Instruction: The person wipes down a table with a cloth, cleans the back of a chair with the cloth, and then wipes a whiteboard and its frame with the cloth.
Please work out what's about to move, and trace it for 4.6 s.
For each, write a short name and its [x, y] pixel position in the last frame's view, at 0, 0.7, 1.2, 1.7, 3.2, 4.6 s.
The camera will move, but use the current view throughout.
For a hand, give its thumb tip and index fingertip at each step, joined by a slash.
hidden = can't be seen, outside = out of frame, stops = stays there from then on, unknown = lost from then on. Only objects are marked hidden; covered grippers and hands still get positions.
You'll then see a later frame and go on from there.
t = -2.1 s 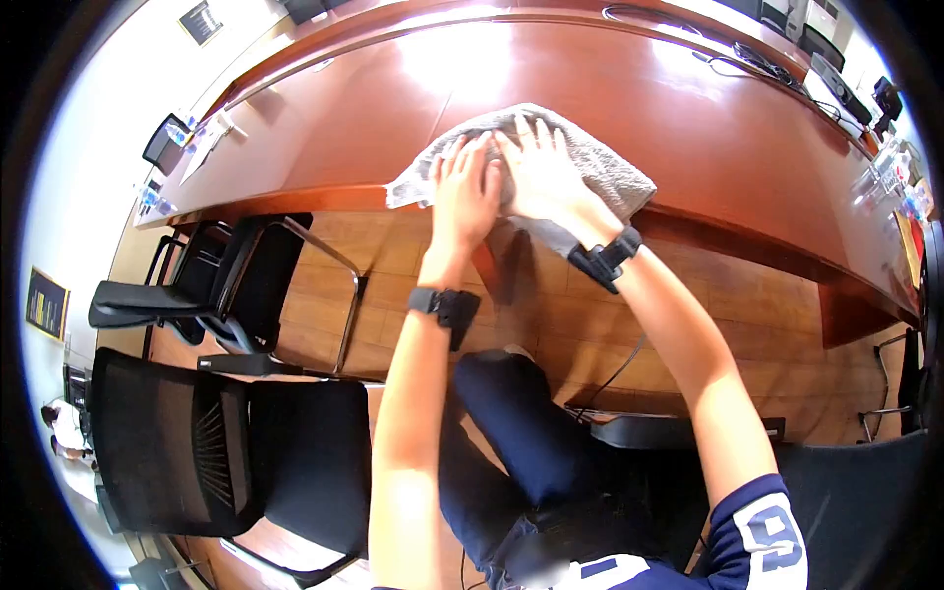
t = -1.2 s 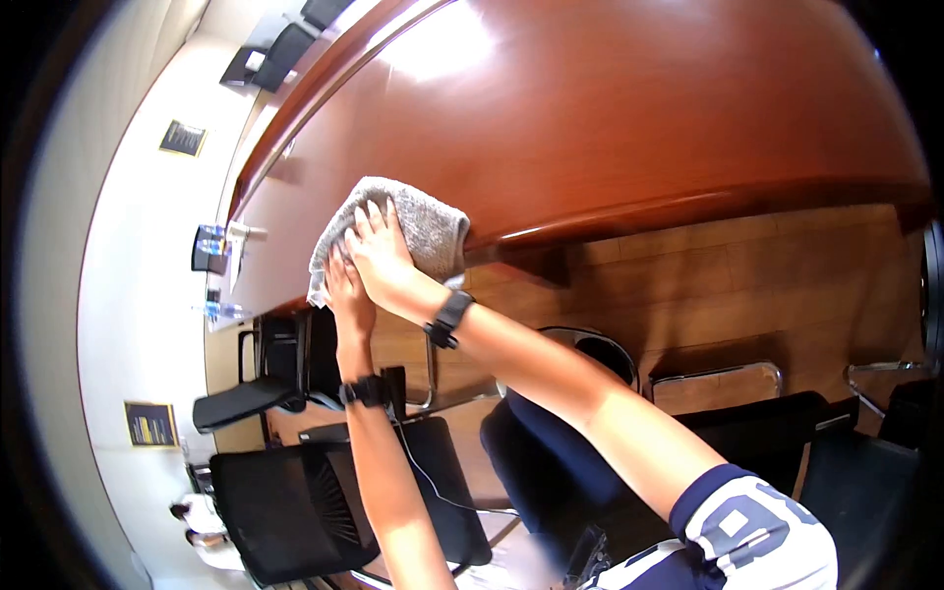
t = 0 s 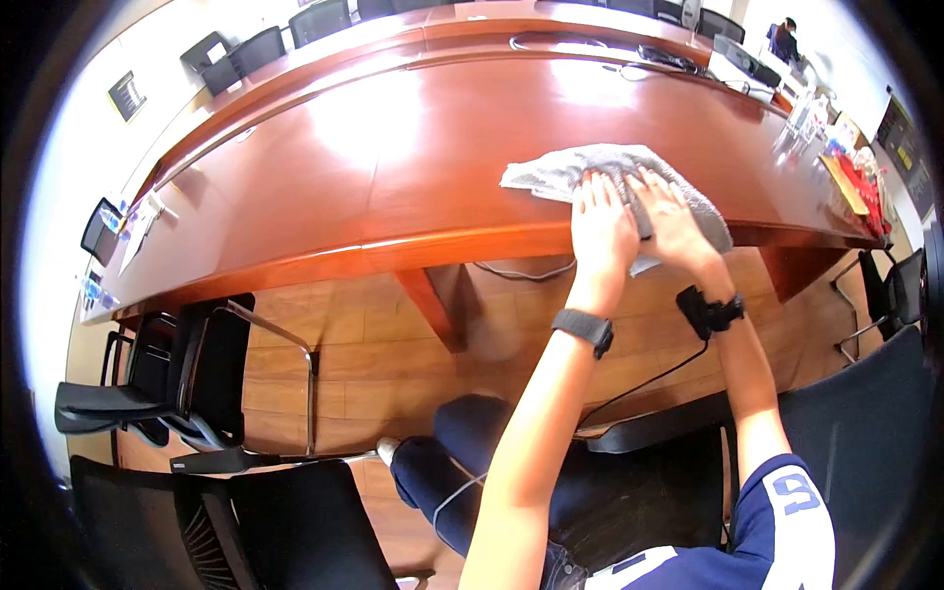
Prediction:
gray cloth: [619, 192] [398, 225] [405, 226] [603, 206] [380, 238] [525, 253]
left hand: [627, 205]/[602, 174] [350, 248]/[334, 232] [351, 226]/[340, 240] [596, 210]/[584, 175] [342, 221]/[336, 205] [548, 264]/[552, 216]
right hand: [629, 241]/[632, 175] [374, 250]/[356, 206] [368, 246]/[362, 207] [598, 246]/[595, 174] [369, 243]/[349, 194] [577, 268]/[557, 207]

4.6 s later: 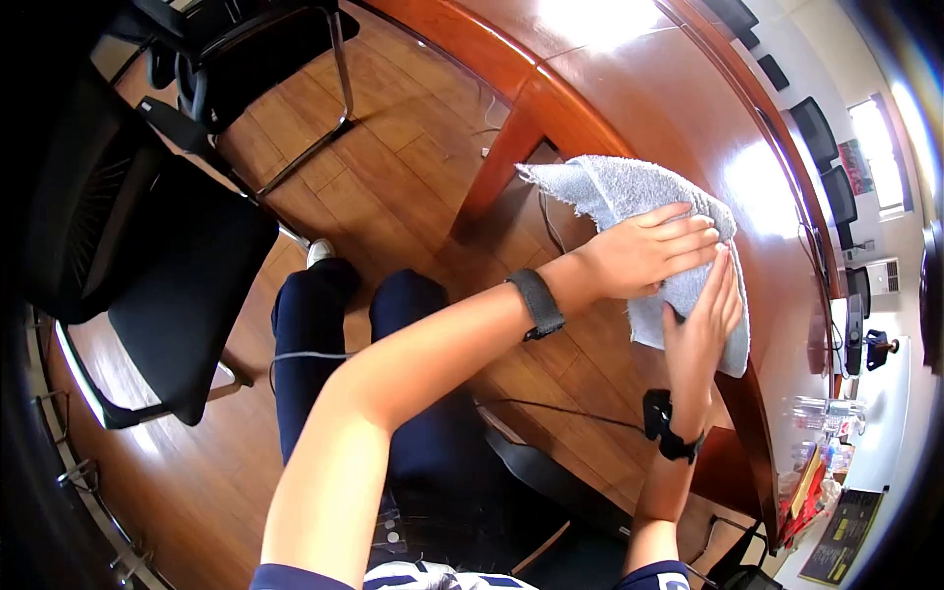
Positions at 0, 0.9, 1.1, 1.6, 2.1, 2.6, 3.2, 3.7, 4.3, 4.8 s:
gray cloth: [656, 243] [493, 65] [453, 37] [494, 62] [611, 146] [591, 146] [637, 113] [641, 134] [622, 130] [374, 445]
left hand: [662, 273]/[717, 250] [501, 67]/[517, 25] [454, 18]/outside [477, 57]/[493, 14] [657, 184]/[673, 144] [685, 163]/[682, 115] [696, 133]/[701, 109] [662, 130]/[688, 99] [658, 115]/[667, 93] [413, 467]/[461, 406]
right hand: [670, 303]/[724, 250] [508, 85]/[530, 11] [455, 30]/outside [524, 62]/[511, 16] [656, 204]/[688, 160] [661, 174]/[692, 150] [684, 146]/[705, 127] [656, 131]/[698, 111] [646, 122]/[685, 103] [407, 468]/[472, 425]

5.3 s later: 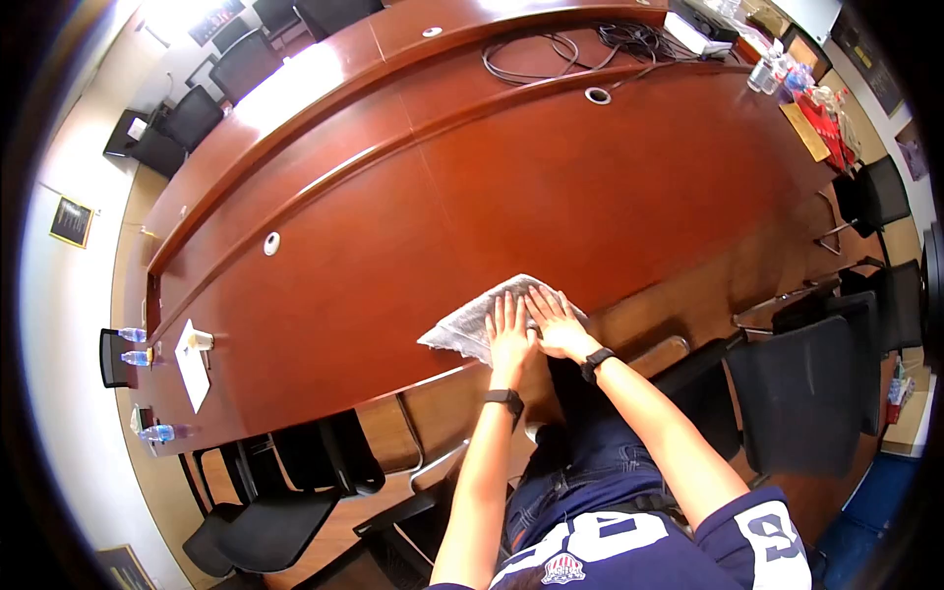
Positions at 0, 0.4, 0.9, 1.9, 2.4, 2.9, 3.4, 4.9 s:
gray cloth: [501, 322] [473, 255] [428, 156] [456, 306] [454, 342] [425, 260] [389, 174] [410, 343]
left hand: [530, 330]/[519, 297] [486, 242]/[473, 217] [432, 141]/[420, 125] [466, 300]/[451, 271] [478, 352]/[463, 320] [436, 253]/[421, 226] [393, 166]/[384, 144] [424, 356]/[406, 337]
right hand: [531, 334]/[527, 297] [488, 249]/[483, 217] [431, 146]/[428, 123] [465, 305]/[461, 270] [478, 352]/[472, 316] [430, 255]/[429, 223] [393, 170]/[391, 143] [428, 357]/[430, 324]

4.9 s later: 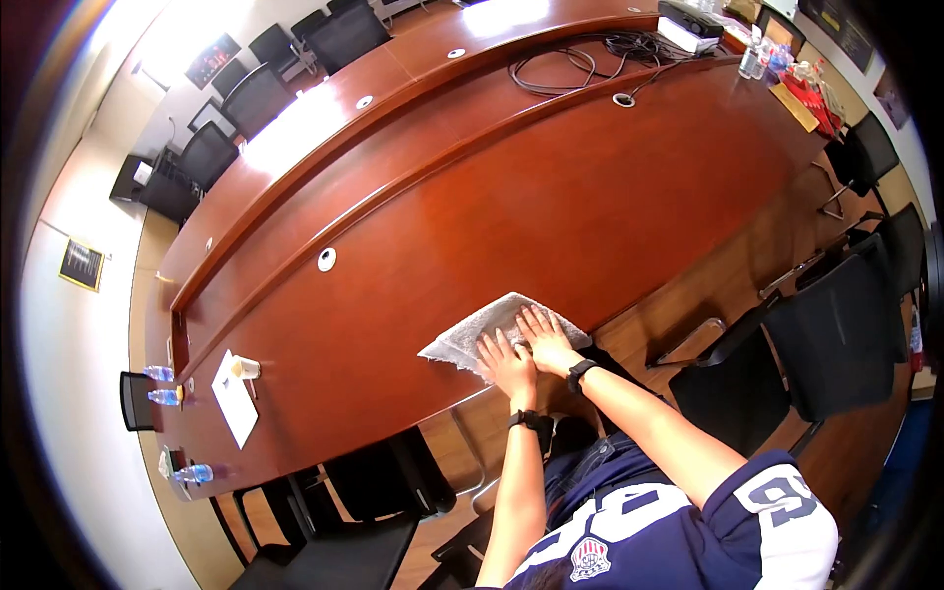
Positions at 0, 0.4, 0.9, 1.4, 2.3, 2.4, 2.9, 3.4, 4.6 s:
gray cloth: [501, 336] [482, 304] [431, 205] [423, 192] [446, 301] [448, 322] [447, 351] [583, 278] [473, 336]
left hand: [517, 347]/[497, 331] [488, 301]/[463, 288] [431, 197]/[414, 185] [411, 178]/[407, 177] [464, 317]/[442, 301] [467, 340]/[444, 323] [489, 377]/[453, 364] [626, 307]/[587, 285] [498, 383]/[480, 358]
right hand: [521, 348]/[519, 316] [493, 303]/[487, 275] [436, 200]/[433, 180] [414, 176]/[412, 160] [468, 323]/[458, 295] [469, 350]/[459, 321] [487, 379]/[464, 352] [627, 312]/[604, 270] [508, 362]/[488, 346]

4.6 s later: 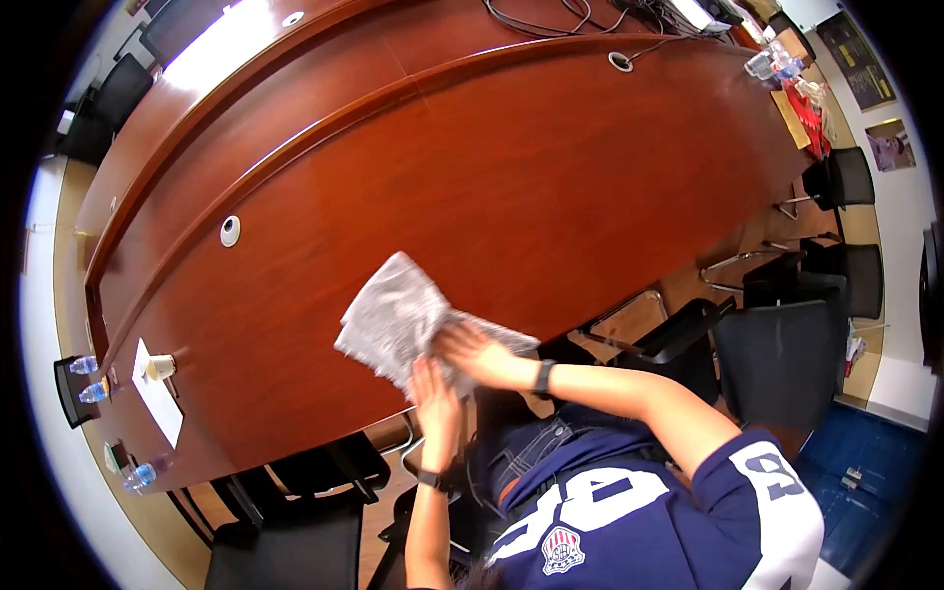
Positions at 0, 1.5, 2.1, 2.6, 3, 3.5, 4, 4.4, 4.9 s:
gray cloth: [420, 332] [628, 156] [540, 204] [431, 123] [414, 92] [435, 106] [512, 181] [489, 151] [467, 101]
left hand: [452, 388]/[430, 360] [648, 188]/[635, 156] [549, 245]/[538, 209] [440, 132]/[416, 115] [412, 83]/[395, 79] [440, 118]/[419, 102] [541, 233]/[521, 204] [499, 149]/[480, 128] [464, 82]/[451, 63]
right hand: [464, 364]/[440, 345] [648, 206]/[650, 163] [568, 259]/[551, 203] [449, 139]/[447, 109] [422, 90]/[419, 77] [448, 123]/[444, 91] [553, 236]/[547, 198] [505, 155]/[502, 132] [470, 87]/[470, 65]

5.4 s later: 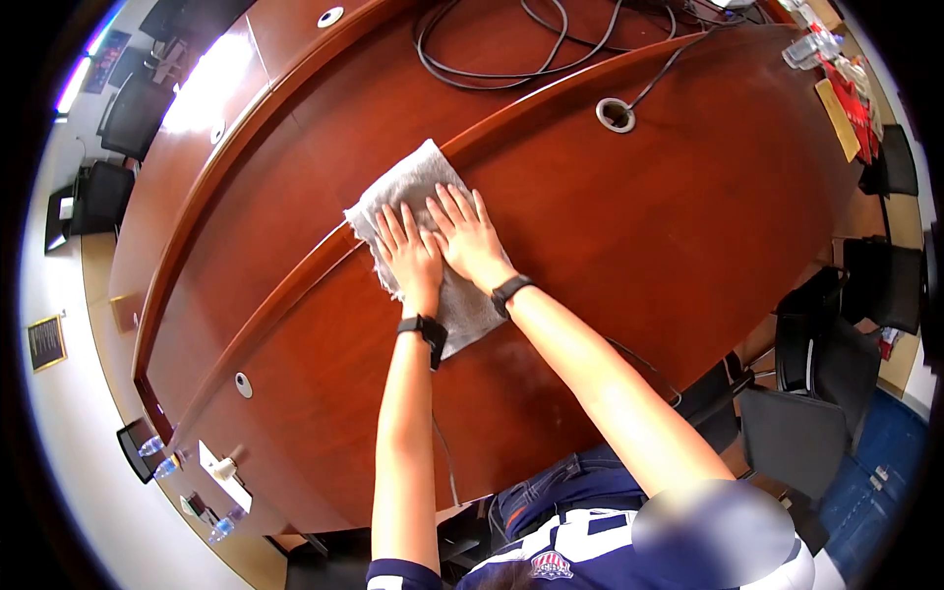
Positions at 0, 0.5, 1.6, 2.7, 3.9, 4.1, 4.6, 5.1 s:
gray cloth: [431, 246] [507, 366] [692, 324] [483, 430] [502, 238] [478, 196] [471, 183] [534, 319]
left hand: [423, 231]/[402, 205] [521, 380]/[499, 357] [674, 373]/[688, 351] [527, 453]/[505, 435] [521, 242]/[495, 211] [485, 187]/[465, 162] [476, 172]/[453, 148] [568, 346]/[541, 326]
right hand: [433, 234]/[431, 199] [526, 373]/[520, 341] [685, 354]/[704, 327] [522, 443]/[508, 425] [514, 226]/[517, 187] [482, 174]/[484, 134] [470, 158]/[466, 126] [554, 324]/[543, 291]

